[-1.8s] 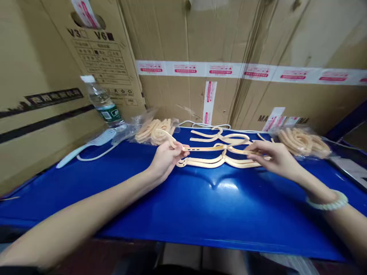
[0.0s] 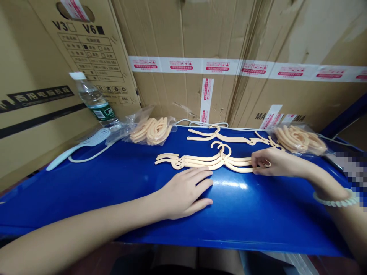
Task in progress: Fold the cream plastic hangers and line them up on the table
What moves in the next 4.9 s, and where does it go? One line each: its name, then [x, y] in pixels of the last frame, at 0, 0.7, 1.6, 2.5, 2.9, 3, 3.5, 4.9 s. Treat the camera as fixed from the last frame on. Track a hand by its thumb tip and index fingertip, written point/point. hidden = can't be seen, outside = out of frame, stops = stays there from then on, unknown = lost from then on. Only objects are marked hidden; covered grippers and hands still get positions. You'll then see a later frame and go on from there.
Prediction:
cream folding hanger: [216, 136] [216, 136] [216, 136] [216, 136] [216, 136] [216, 136] [216, 136] [222, 128]
cream hanger end piece: hidden hidden hidden hidden [275, 144] [276, 144] [274, 128] [166, 141]
left hand: [213, 202]/[213, 186] [209, 198]/[216, 180] [206, 185]/[200, 189] [204, 187]/[212, 189] [204, 189]/[211, 193] [204, 189]/[211, 193] [206, 185]/[213, 181] [189, 144]/[183, 144]
right hand: [254, 172]/[257, 171] [250, 169]/[256, 167] [271, 133]/[269, 137] unknown

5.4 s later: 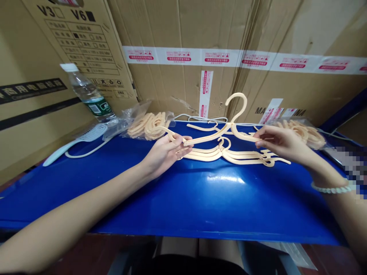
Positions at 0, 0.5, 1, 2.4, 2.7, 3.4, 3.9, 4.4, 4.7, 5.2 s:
cream folding hanger: [229, 127] [231, 132] [230, 136] [225, 125] [220, 149] [224, 159] stops
cream hanger end piece: [174, 136] [173, 136] [173, 136] [164, 140] [163, 165] hidden hidden hidden hidden hidden
left hand: [185, 137]/[179, 141] [185, 141]/[178, 142] [184, 141]/[178, 143] [206, 180]/[214, 176] [209, 190]/[214, 185] [209, 193]/[213, 182] [209, 194]/[215, 179] [205, 184]/[205, 185] [206, 182]/[198, 188] [206, 182]/[213, 177]
right hand: [254, 143]/[255, 141] [255, 142]/[257, 140] [255, 143]/[258, 140] [256, 149]/[256, 143] [254, 161]/[257, 160] [257, 165]/[261, 164] [256, 161]/[261, 160] [254, 146]/[264, 148] [266, 131]/[278, 138] [274, 136]/[271, 134]

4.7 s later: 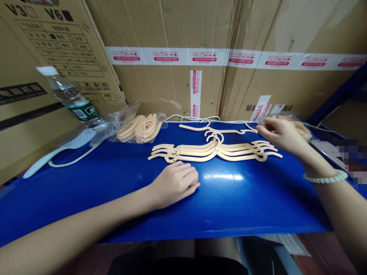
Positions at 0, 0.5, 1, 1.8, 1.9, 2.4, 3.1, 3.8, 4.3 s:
cream folding hanger: [208, 128] [208, 128] [208, 128] [208, 128] [208, 128] [208, 128] [214, 128] [223, 129] [225, 132]
cream hanger end piece: [252, 128] [252, 128] [252, 128] [262, 121] [242, 119] [186, 158] [153, 142] [159, 138] [161, 138]
left hand: [199, 181]/[192, 188] [199, 181]/[205, 176] [199, 181]/[205, 178] [197, 181]/[206, 179] [199, 180]/[207, 175] [194, 157]/[193, 166] [181, 144]/[176, 145] [180, 140]/[173, 145] [178, 142]/[170, 145]
right hand: [256, 127]/[267, 134] [264, 132]/[261, 130] [262, 133]/[262, 131] [262, 123]/[262, 125] [252, 125]/[253, 127] [224, 145]/[221, 145] [240, 132]/[242, 133] [248, 144]/[248, 142] [249, 141]/[251, 141]

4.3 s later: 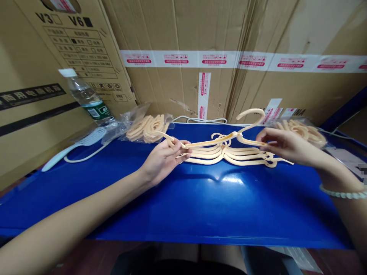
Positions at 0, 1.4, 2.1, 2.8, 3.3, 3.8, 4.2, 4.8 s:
cream folding hanger: [222, 154] [222, 154] [222, 154] [219, 139] stops
cream folding hanger: [222, 158] [222, 158] [222, 158] [218, 140] stops
cream folding hanger: [233, 135] [233, 122] [226, 163] [218, 142] stops
cream folding hanger: [222, 150] [222, 150] [222, 150] [218, 136] stops
cream folding hanger: [222, 147] [222, 147] [222, 147] [218, 132] stops
cream hanger end piece: [170, 140] [169, 134] [166, 165] hidden hidden hidden hidden hidden
left hand: [186, 144]/[177, 147] [198, 166]/[200, 161] [209, 196]/[212, 176] [198, 169]/[200, 155] [200, 172]/[205, 162] [200, 175]/[205, 167] [199, 174]/[204, 167] [197, 164]/[202, 161]
right hand: [258, 146]/[260, 146] [264, 149]/[262, 144] [259, 169]/[262, 169] [245, 143]/[245, 143] [256, 160]/[250, 153] [258, 158]/[255, 157] [254, 147]/[250, 144] [250, 152]/[252, 153]

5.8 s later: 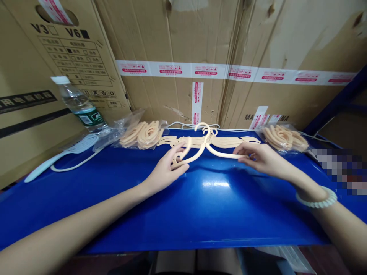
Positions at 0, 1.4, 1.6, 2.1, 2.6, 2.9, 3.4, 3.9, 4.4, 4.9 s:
cream folding hanger: [205, 145] [212, 173] [209, 181] [202, 174] stops
left hand: [188, 163]/[188, 149] [190, 159]/[184, 143] [198, 167]/[193, 153] [196, 168]/[190, 157] [197, 170]/[197, 165] [192, 173]/[201, 162] [189, 176]/[196, 168] [192, 178]/[197, 173] [189, 170]/[193, 166] [187, 166]/[189, 164]
right hand: [238, 157]/[236, 156] [235, 150]/[232, 143] [226, 158]/[228, 153] [214, 179]/[203, 168] [215, 179]/[204, 168] [216, 177]/[205, 166] [220, 173]/[210, 165] [220, 178]/[208, 174] [230, 164]/[220, 157] [242, 151]/[236, 145]

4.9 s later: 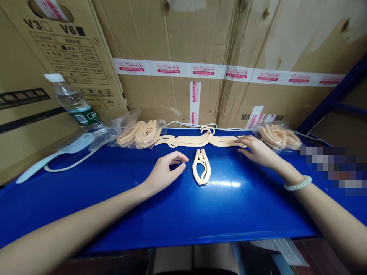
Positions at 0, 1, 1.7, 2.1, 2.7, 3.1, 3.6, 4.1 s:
cream folding hanger: [209, 141] [221, 126] [206, 140] [204, 141] [209, 164] [205, 181] [203, 175] [205, 180]
left hand: [186, 164]/[188, 162] [183, 148]/[181, 145] [184, 153]/[180, 143] [185, 151]/[179, 143] [190, 156]/[184, 152] [198, 168]/[196, 160] [198, 168]/[196, 154] [199, 170]/[197, 166]
right hand: [239, 148]/[233, 143] [248, 142]/[252, 141] [244, 143]/[236, 143] [249, 140]/[237, 138] [238, 141]/[236, 135] [217, 170]/[214, 168] [216, 179]/[203, 167] [222, 180]/[206, 169]

